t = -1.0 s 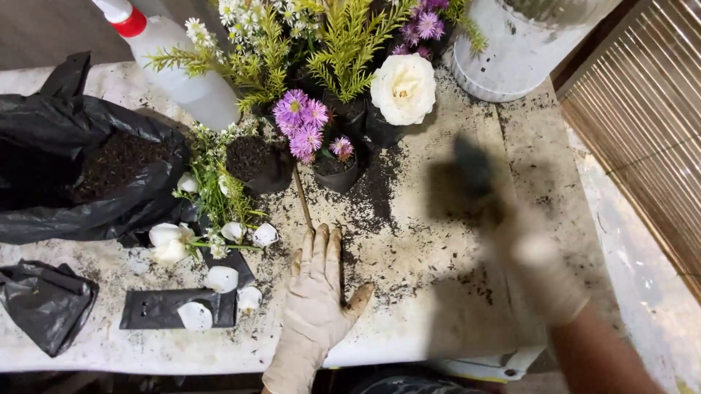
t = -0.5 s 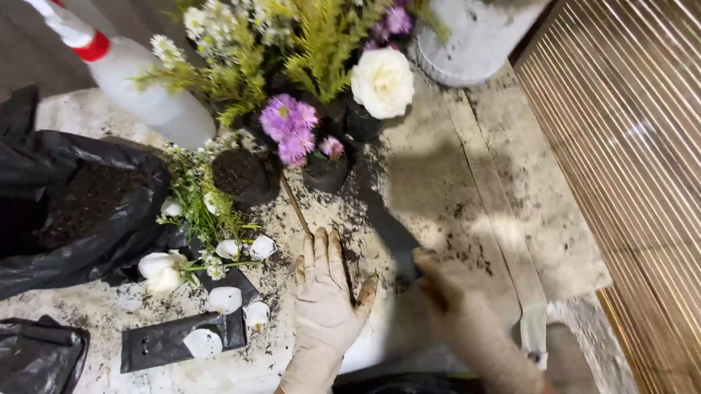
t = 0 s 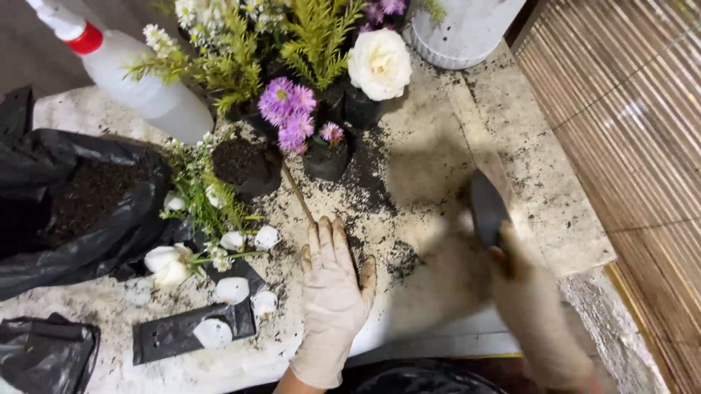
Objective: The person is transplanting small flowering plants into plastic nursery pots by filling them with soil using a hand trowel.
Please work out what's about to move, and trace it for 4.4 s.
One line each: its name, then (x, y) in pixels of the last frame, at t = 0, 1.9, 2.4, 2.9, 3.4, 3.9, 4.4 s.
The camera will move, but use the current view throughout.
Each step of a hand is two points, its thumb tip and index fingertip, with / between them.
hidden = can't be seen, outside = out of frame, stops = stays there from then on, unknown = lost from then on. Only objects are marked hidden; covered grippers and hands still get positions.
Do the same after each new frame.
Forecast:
black hand trowel: (497, 239) (440, 182) (426, 189) (397, 221) stops
white rose in black nursery pot: (375, 77) (375, 77) (375, 77) (376, 76) (380, 73) (467, 36) (460, 35)
right hand: (489, 264)/(477, 214) (460, 201)/(424, 176) (449, 200)/(434, 205) (353, 121)/(385, 85) (349, 106)/(376, 75) (420, 71)/(463, 46) (409, 68)/(483, 58)

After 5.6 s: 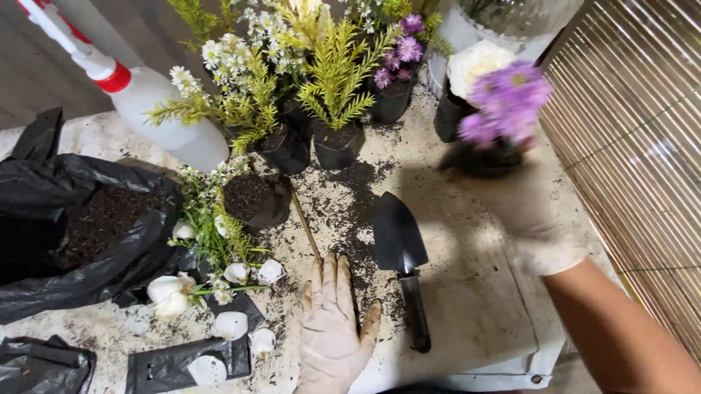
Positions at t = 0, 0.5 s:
purple asters in black nursery pot: (499, 123) (533, 85)
right hand: (444, 175)/(460, 144) (484, 124)/(530, 97)

